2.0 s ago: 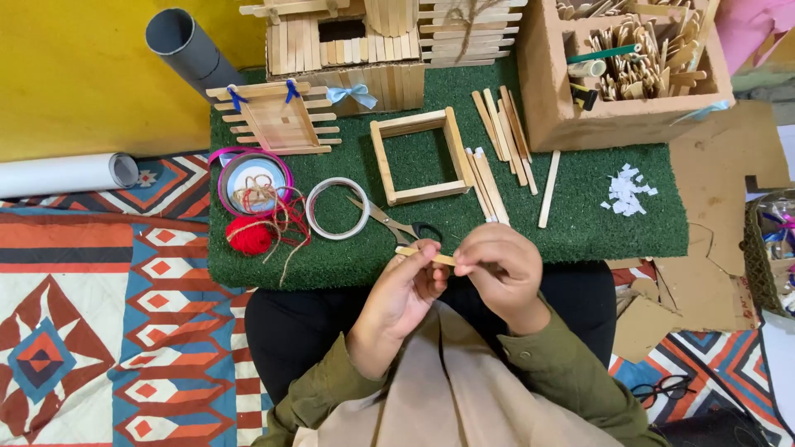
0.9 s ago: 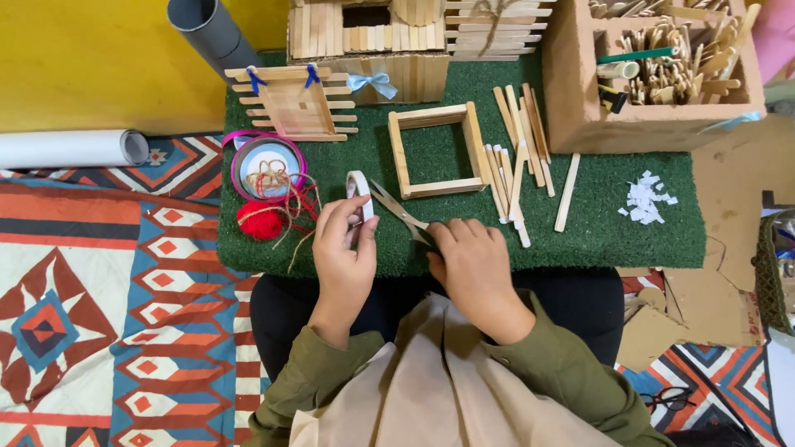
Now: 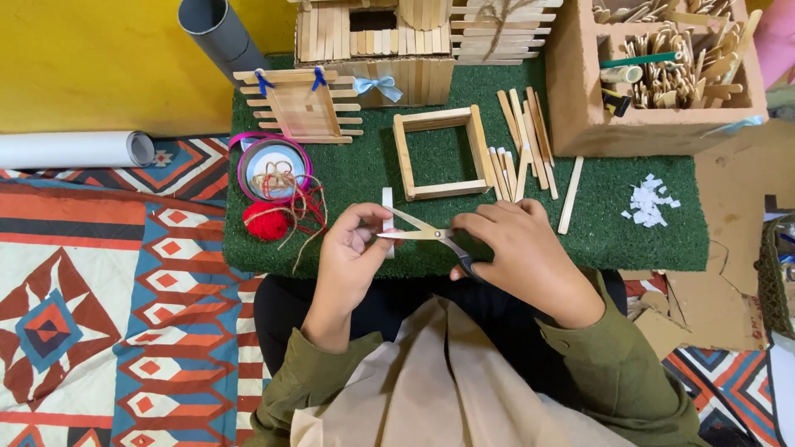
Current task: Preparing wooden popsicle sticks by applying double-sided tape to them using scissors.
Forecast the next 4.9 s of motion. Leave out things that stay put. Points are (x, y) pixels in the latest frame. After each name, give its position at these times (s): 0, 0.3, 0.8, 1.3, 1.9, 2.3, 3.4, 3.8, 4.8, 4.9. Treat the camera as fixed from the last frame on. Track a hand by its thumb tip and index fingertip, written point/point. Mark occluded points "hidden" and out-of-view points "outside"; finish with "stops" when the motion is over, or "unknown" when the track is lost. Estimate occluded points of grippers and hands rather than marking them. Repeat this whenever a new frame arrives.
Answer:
white double-sided tape roll: (388, 222) (395, 229) (398, 227) (397, 229) (370, 222) (356, 223) (362, 199) stops
black-handled scissors: (441, 235) (432, 234) (434, 236) (432, 238) (430, 211) (396, 226) stops
wooden popsicle stick: (570, 195) (570, 195) (570, 195) (570, 195) (570, 195) (570, 195) (575, 195) (547, 221) (443, 236) (443, 235)
left hand: (394, 236)/(390, 219) (405, 245)/(404, 227) (408, 248)/(411, 230) (409, 250)/(412, 233) (383, 247)/(375, 222) (349, 229)/(347, 207) (377, 217)/(377, 184) (434, 236)/(429, 206) (446, 238)/(441, 237) (437, 229)/(443, 235)
right hand: (472, 267)/(449, 228) (469, 255)/(449, 225) (475, 257)/(451, 226) (474, 254)/(448, 227) (461, 249)/(453, 196) (420, 266)/(417, 228) (568, 218)/(597, 199) (525, 233)/(558, 212) (470, 259)/(492, 247) (468, 258)/(494, 244)

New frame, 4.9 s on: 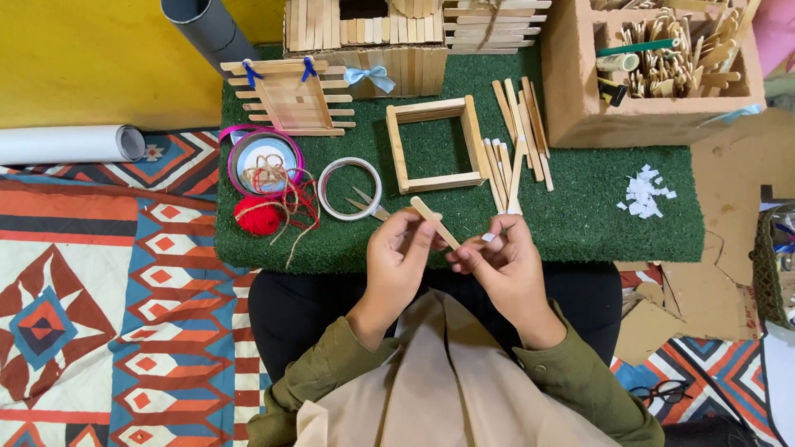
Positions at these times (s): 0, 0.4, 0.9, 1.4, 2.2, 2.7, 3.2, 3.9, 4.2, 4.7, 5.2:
white double-sided tape roll: (349, 189) (349, 189) (349, 189) (349, 189) (349, 189) (350, 187) (354, 189) (378, 197) (384, 202) (393, 205) (393, 205)
black-handled scissors: (379, 212) (379, 212) (379, 212) (379, 212) (379, 212) (379, 212) (405, 223) (456, 218) (418, 235) (439, 227) (453, 229)
wooden popsicle stick: (439, 226) (456, 264) (461, 262) (462, 290) (454, 263) (553, 193) stops
left hand: (432, 220)/(438, 226) (458, 249)/(459, 257) (464, 261)/(465, 269) (467, 277)/(464, 284) (445, 246)/(448, 251) (360, 220)/(366, 183) (354, 208)/(366, 188) (398, 222)/(381, 186) (415, 227)/(409, 195) (409, 230)/(415, 217) (403, 230)/(411, 219)
right hand: (464, 250)/(491, 235) (475, 238)/(480, 235) (469, 244)/(476, 248) (475, 254)/(481, 254) (483, 290)/(467, 224) (563, 231)/(575, 227) (417, 255)/(413, 222) (444, 260)/(448, 201) (412, 273)/(412, 210) (444, 253)/(450, 215) (486, 254)/(471, 211)

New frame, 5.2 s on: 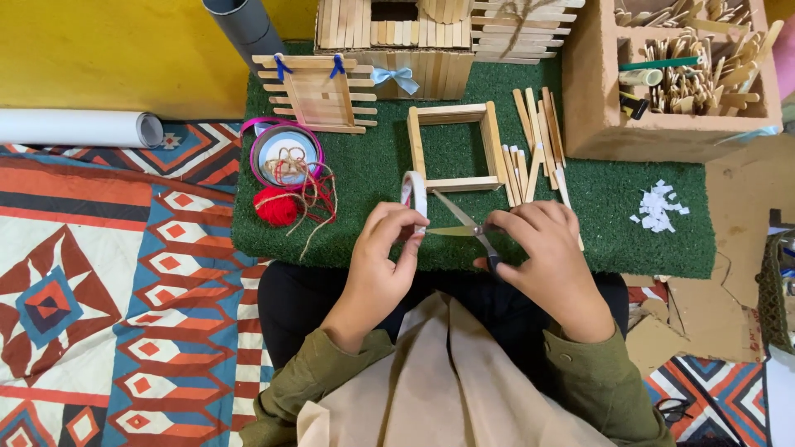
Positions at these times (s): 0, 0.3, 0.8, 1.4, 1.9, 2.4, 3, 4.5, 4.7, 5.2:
white double-sided tape roll: (414, 205) (413, 209) (413, 216) (353, 200) (420, 221) (373, 190) (369, 183) stops
black-handled scissors: (477, 231) (465, 227) (456, 232) (433, 230) (413, 218) stops
wooden popsicle stick: (568, 205) (568, 205) (568, 205) (568, 205) (568, 205) (575, 209) (470, 252) (475, 255) (476, 257) (479, 307)
left hand: (421, 230)/(430, 220) (419, 236)/(431, 220) (424, 242)/(436, 221) (361, 223)/(354, 198) (420, 245)/(420, 212) (392, 217)/(398, 177) (500, 271)/(489, 219) (476, 259)/(479, 260) (476, 258)/(481, 261) (489, 291)/(494, 293)
right hand: (498, 260)/(486, 216) (499, 248)/(481, 214) (495, 256)/(476, 224) (449, 262)/(454, 237) (428, 226)/(426, 216) (542, 205)/(574, 181) (499, 258)/(514, 240) (493, 240)/(493, 248) (495, 241)/(494, 248) (506, 275)/(490, 269)

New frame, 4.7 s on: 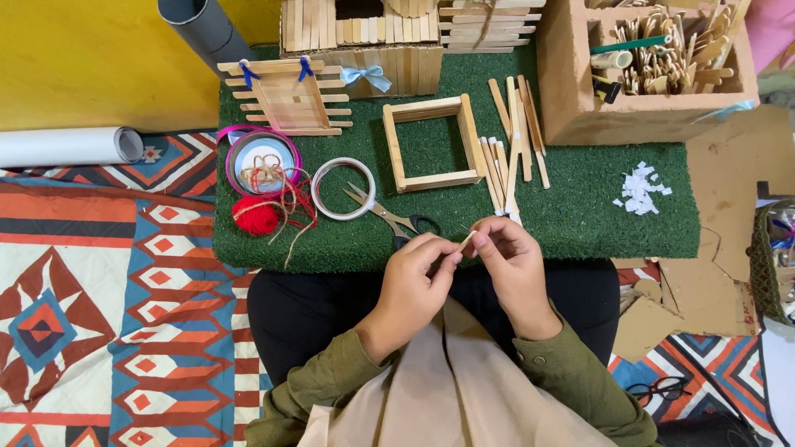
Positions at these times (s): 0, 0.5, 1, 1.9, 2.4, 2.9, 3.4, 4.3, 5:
wooden popsicle stick: (457, 251) (464, 301) (490, 267) (500, 170) (500, 170) hidden hidden hidden hidden
bunch of wooden popsicle sticks: (519, 118) (519, 118) (519, 118) (519, 118) (519, 118) (519, 104) (509, 100) (590, 57) (567, 50)
left hand: (456, 253)/(461, 255) (473, 284)/(479, 286) (475, 275)/(474, 233) (366, 207)/(371, 189) (367, 208)/(369, 187) (368, 200)/(369, 176) stops
right hand: (475, 233)/(475, 241) (486, 268)/(471, 263) (512, 260)/(511, 251) (530, 172)/(539, 152) (556, 192)/(556, 182) (515, 139)/(522, 123) (507, 83)/(520, 69) (597, 51)/outside (562, 59)/(573, 13)

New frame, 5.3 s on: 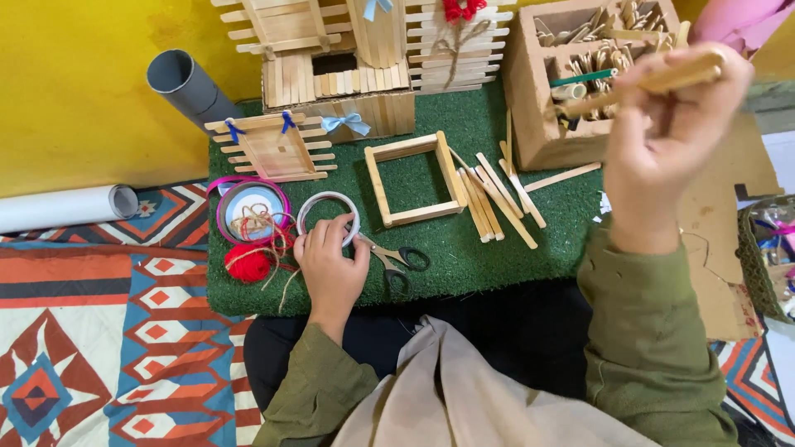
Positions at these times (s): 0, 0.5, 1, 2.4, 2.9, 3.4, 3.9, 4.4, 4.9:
bunch of wooden popsicle sticks: (652, 82) (548, 185) hidden (547, 203) stops
right hand: (629, 76)/(669, 56) (549, 203)/(555, 171) (504, 188)/(505, 177) (531, 214)/(528, 210) (556, 225)/(551, 220) (523, 221)/(514, 213) (563, 238)/(565, 231) (518, 235)/(520, 232) (522, 232)/(524, 229)

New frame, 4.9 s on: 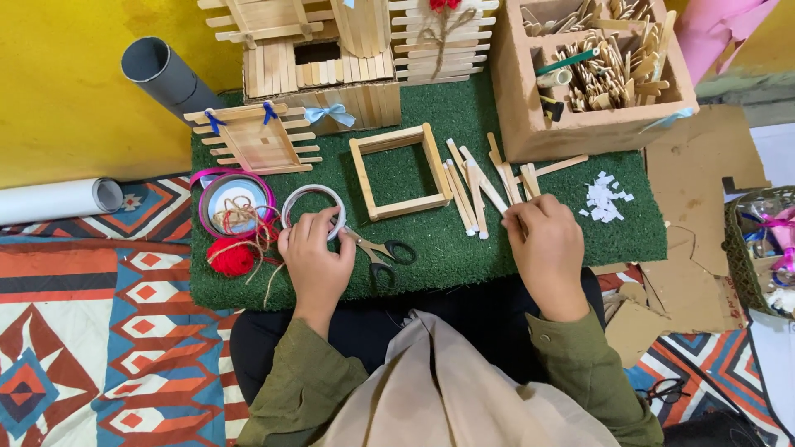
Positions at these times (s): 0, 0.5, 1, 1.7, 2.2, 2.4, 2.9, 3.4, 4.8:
wooden popsicle stick with taped tip: hidden hidden (528, 193) (528, 193) (538, 201) (531, 205) (465, 205) stops
right hand: (510, 219)/(511, 217) (493, 217)/(488, 205) (555, 213)/(559, 210) (540, 222)/(526, 209) (546, 242)/(558, 238) (560, 237)/(566, 236) (479, 234)/(488, 228) (507, 220)/(513, 205) (509, 205)/(517, 203)

